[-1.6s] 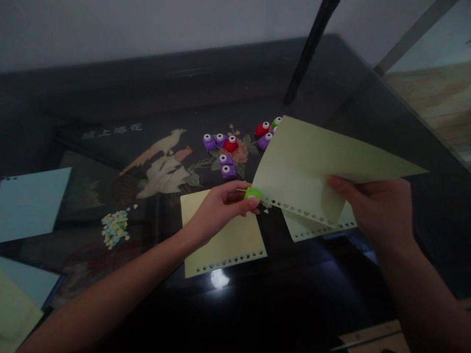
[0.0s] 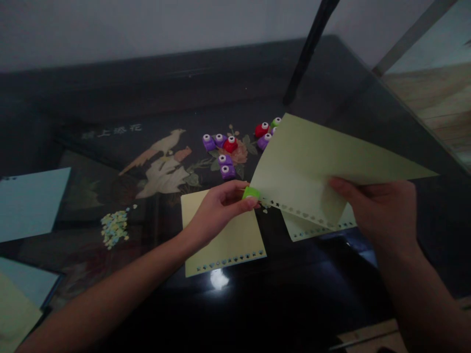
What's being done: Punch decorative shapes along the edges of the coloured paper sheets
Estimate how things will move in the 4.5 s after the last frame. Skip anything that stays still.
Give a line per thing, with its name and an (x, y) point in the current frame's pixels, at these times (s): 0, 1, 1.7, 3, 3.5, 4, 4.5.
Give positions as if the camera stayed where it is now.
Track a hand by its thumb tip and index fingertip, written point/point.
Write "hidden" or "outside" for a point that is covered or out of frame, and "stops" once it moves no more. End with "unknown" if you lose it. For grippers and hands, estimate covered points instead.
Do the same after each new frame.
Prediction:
green craft punch: (251, 194) (269, 203) (269, 201) (269, 206) (269, 204) (263, 206) (261, 207)
pale green paper sheet: (318, 169) (340, 183) (332, 181) (342, 176) (329, 174) (329, 173) (336, 171)
left hand: (259, 201)/(257, 193) (278, 207)/(277, 201) (278, 208)/(275, 199) (280, 213)/(275, 203) (281, 215)/(275, 197) (271, 218)/(268, 188) (269, 218)/(267, 187)
right hand: (327, 182)/(331, 189) (347, 203)/(348, 199) (337, 202)/(337, 202) (342, 205)/(344, 203) (341, 197)/(342, 185) (343, 193)/(347, 182) (348, 194)/(353, 191)

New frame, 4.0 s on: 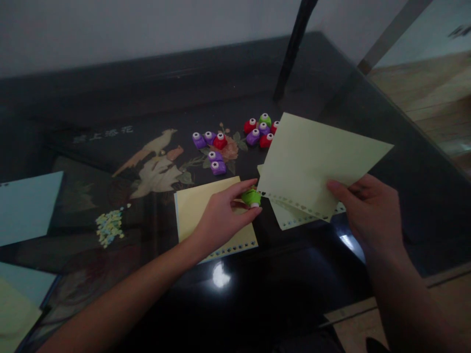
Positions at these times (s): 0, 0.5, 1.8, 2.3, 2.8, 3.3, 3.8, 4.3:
green craft punch: (252, 198) (250, 199) (251, 154) (255, 147) (254, 141) stops
pale green paper sheet: (313, 164) (319, 161) (343, 162) (337, 169) (312, 185) (309, 184) (300, 187) (300, 187)
left hand: (259, 208)/(257, 181) (258, 209)/(256, 181) (252, 152)/(261, 148) (256, 153)/(263, 146) (251, 144)/(258, 130) (269, 161)/(270, 162) (266, 163)/(269, 165) (266, 167)/(269, 165)
right hand: (326, 182)/(330, 171) (331, 182)/(335, 179) (353, 175)/(352, 165) (354, 174)/(355, 161) (335, 180)/(332, 168) (329, 181)/(331, 170) (321, 182)/(324, 168) (322, 183)/(322, 167)

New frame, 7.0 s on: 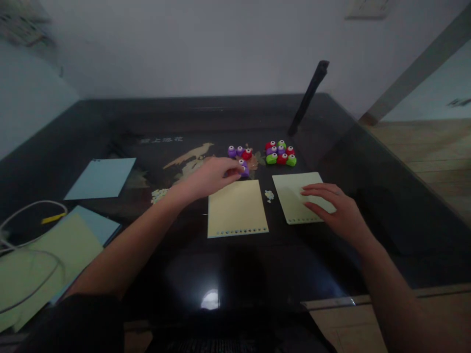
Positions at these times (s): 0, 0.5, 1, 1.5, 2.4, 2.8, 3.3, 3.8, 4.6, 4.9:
yellow paper sheet: (235, 207) (235, 207) (237, 207) (236, 208) (235, 190) (243, 183) (233, 172) (209, 154) (220, 156) (224, 159)
red craft punch: (247, 155) (247, 155) (247, 155) (247, 155) (247, 155) (247, 155) (247, 155) (247, 155) (264, 162) (272, 165)
left hand: (240, 175)/(243, 174) (224, 192)/(223, 179) (224, 198)/(226, 182) (220, 191)/(222, 187) (212, 171)/(212, 172) (232, 191)/(230, 198) (232, 192)/(231, 196) (220, 178)/(220, 172) (226, 184)/(225, 187) (230, 189)/(228, 195)
right hand: (306, 202)/(302, 194) (252, 193)/(253, 178) (252, 196)/(250, 181) (254, 187)/(252, 186) (252, 187)/(247, 184) (257, 175)/(255, 176) (263, 160)/(262, 170) (249, 143)/(251, 151) (251, 157)/(249, 155) (265, 171)/(267, 165)

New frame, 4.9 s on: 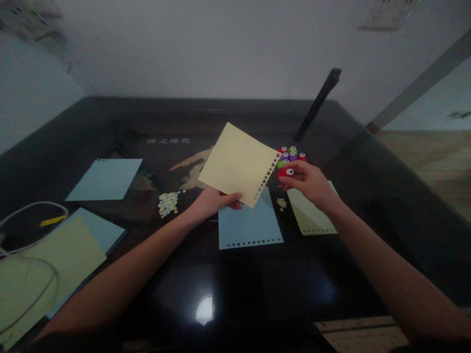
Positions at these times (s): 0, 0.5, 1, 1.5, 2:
yellow paper sheet: (239, 165) (270, 159) (269, 163) stops
red craft punch: (286, 173) (301, 201) (295, 202) (290, 204) (287, 202)
left hand: (241, 196)/(239, 202) (272, 190)/(269, 197) (271, 195)/(268, 202) stops
right hand: (278, 179)/(280, 171) (301, 202)/(293, 191) (292, 209)/(288, 198) (288, 211)/(286, 201) (285, 209)/(283, 200)

